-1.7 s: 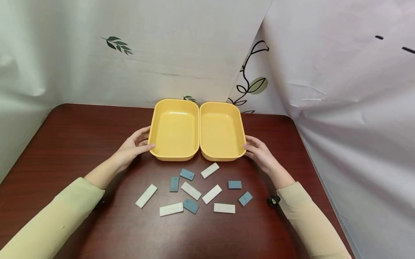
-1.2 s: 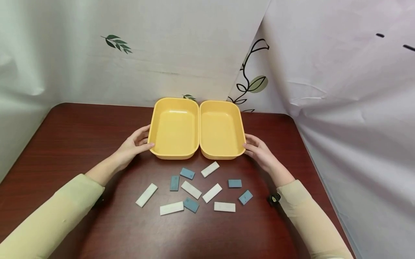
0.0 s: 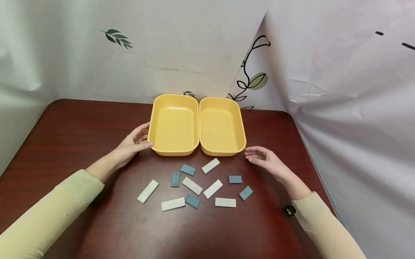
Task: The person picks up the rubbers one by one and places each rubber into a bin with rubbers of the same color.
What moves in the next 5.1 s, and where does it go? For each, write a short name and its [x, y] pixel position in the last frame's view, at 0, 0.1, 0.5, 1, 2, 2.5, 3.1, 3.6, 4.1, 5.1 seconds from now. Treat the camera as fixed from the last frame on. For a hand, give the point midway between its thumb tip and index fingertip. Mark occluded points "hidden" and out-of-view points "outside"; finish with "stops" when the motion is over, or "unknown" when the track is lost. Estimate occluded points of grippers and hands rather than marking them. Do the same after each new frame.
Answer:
blue rubber: [246, 193] [246, 193] [246, 193] [246, 193] [246, 192] [246, 191] [236, 173] [219, 153] [203, 134] [184, 109]
right hand: [246, 155] [246, 159] [245, 179] [245, 191] [245, 195] [245, 193] [237, 175] [219, 154] [203, 133] [182, 106]

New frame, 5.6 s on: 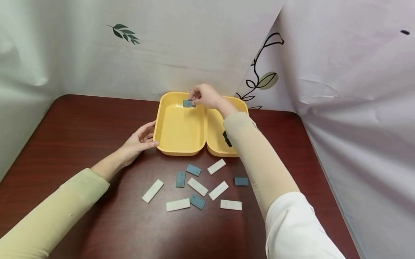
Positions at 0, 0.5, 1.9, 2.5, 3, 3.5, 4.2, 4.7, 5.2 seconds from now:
blue rubber: [189, 104] [187, 111] [182, 113] stops
right hand: [188, 101] [185, 108] [179, 110] [180, 111] [180, 112] [181, 111] [181, 103] [191, 111] [209, 137]

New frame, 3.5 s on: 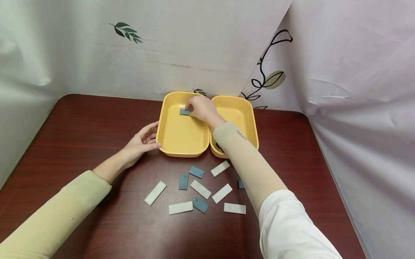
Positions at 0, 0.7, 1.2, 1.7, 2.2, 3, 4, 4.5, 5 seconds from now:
right hand: [184, 112] [185, 103] [195, 112] [214, 139] [231, 161] [246, 181] [245, 186] stops

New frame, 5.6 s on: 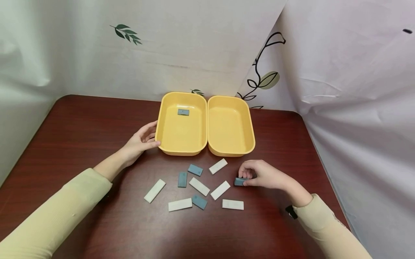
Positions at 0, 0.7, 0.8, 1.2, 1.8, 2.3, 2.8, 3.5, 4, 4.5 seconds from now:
blue rubber: [241, 182] [229, 168] [227, 166] [216, 156] [203, 147] [197, 136] [193, 124] [193, 112] [189, 109] [187, 110]
right hand: [241, 183] [228, 170] [226, 167] [216, 157] [202, 146] [196, 136] [193, 124] [192, 111] [187, 107] [185, 108]

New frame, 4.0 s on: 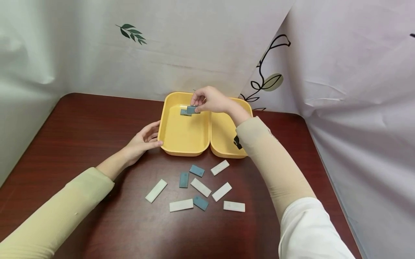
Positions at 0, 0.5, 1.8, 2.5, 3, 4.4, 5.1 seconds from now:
blue rubber: [193, 110] [191, 111] [187, 120] stops
right hand: [190, 108] [189, 109] [183, 117] stops

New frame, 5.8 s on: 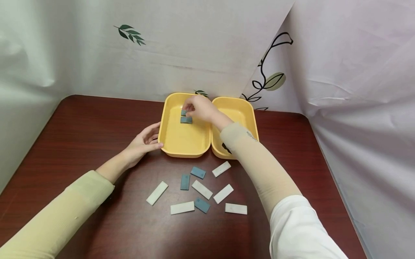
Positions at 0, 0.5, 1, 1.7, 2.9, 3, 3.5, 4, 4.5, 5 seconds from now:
right hand: [181, 112] [186, 113] [193, 128] [201, 151] [200, 176] [199, 176] [197, 175] stops

